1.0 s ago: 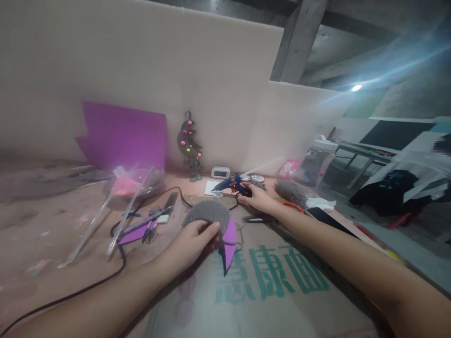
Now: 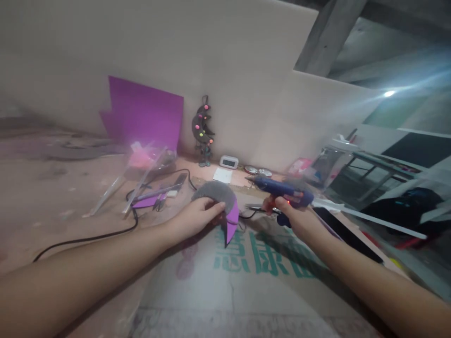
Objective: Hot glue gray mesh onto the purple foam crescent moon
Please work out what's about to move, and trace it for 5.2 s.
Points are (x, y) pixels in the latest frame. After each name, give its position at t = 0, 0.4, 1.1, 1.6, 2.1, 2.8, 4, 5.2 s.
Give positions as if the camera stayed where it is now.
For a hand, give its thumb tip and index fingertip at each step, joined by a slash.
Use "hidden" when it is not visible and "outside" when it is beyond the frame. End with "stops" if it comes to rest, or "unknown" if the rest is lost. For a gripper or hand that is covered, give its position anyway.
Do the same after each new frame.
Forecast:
blue hot glue gun: (283, 194) (274, 223) (266, 228) (266, 230) (265, 230) (265, 229) (265, 227) (269, 220)
right hand: (274, 198)/(266, 207) (263, 227)/(262, 232) (256, 232)/(263, 231) (253, 235)/(262, 234) (253, 235)/(262, 235) (253, 235)/(262, 234) (253, 233)/(262, 232) (257, 223)/(266, 225)

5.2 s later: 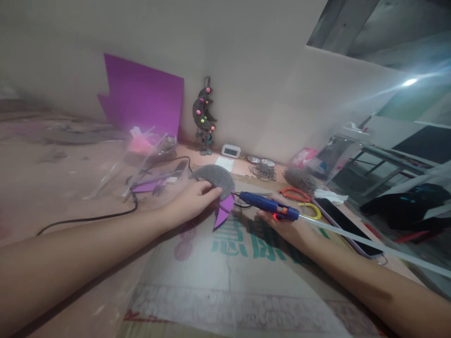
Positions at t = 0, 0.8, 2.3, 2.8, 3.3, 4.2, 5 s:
blue hot glue gun: (269, 207) (271, 203) (272, 194) (258, 164) (243, 158) stops
right hand: (256, 210)/(266, 212) (258, 204)/(267, 208) (265, 196)/(267, 205) (251, 168)/(255, 163) (245, 163)/(245, 164) (242, 211)/(238, 194) (245, 201)/(245, 204)

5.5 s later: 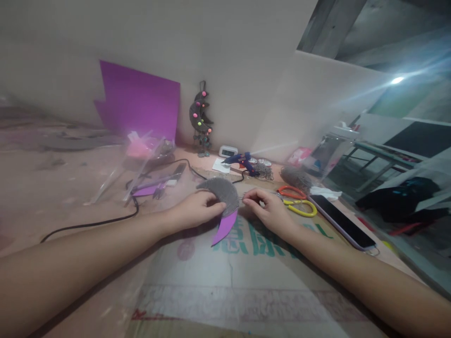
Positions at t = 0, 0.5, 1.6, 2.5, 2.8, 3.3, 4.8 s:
purple foam crescent moon with gray wrapping: (228, 194) (228, 193) (229, 197) (232, 194) (231, 194) (229, 191) (223, 182)
left hand: (226, 205)/(216, 215) (226, 204)/(217, 216) (228, 207)/(222, 216) (233, 212)/(222, 213) (232, 210)/(220, 215) (232, 206)/(221, 213) (219, 177)/(219, 195)
right hand: (244, 200)/(244, 203) (245, 199)/(242, 195) (238, 209)/(238, 213) (241, 205)/(241, 211) (241, 206)/(242, 216) (251, 190)/(247, 192) (247, 197)/(245, 194)

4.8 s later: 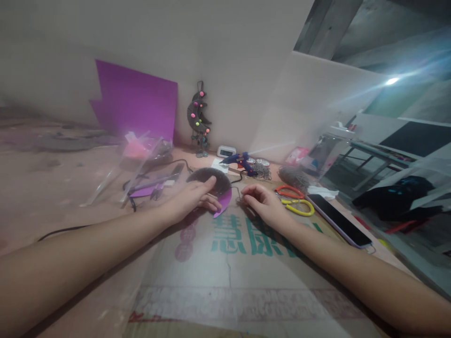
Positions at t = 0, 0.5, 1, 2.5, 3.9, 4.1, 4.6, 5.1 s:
purple foam crescent moon with gray wrapping: (221, 182) (221, 180) (219, 176) (222, 188) (225, 190) stops
left hand: (217, 177)/(217, 195) (224, 197)/(221, 200) (222, 198)/(226, 190) (219, 188)/(209, 202) (222, 192)/(213, 205) stops

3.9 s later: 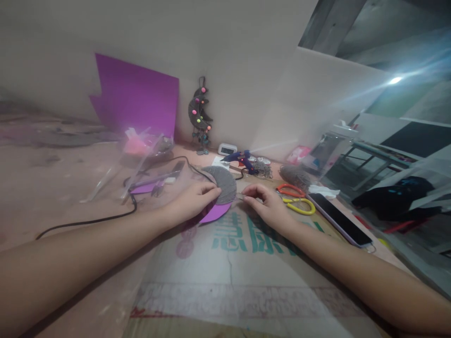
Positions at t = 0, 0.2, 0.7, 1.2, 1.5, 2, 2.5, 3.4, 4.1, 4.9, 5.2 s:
right hand: (245, 197)/(243, 195) (247, 196)/(243, 195) (245, 198)/(242, 196) (246, 195)/(242, 198) (248, 198)/(242, 197) (247, 200)/(241, 197) (247, 200)/(242, 198) (248, 197)/(242, 195) (246, 195)/(250, 203) (244, 198)/(243, 202) (246, 198)/(241, 198)

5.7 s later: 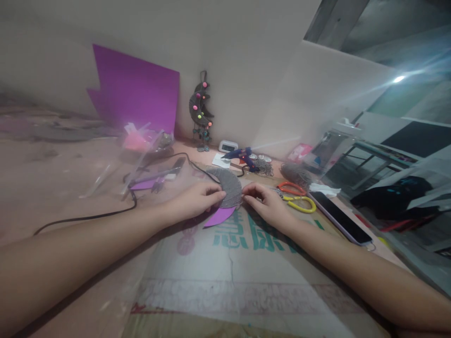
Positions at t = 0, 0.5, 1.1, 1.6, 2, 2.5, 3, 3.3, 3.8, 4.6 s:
right hand: (247, 197)/(242, 194) (250, 196)/(243, 194) (243, 197)/(241, 200) (242, 200)/(247, 209) (241, 203)/(244, 208) (238, 206)/(243, 209) (240, 202)/(243, 209) stops

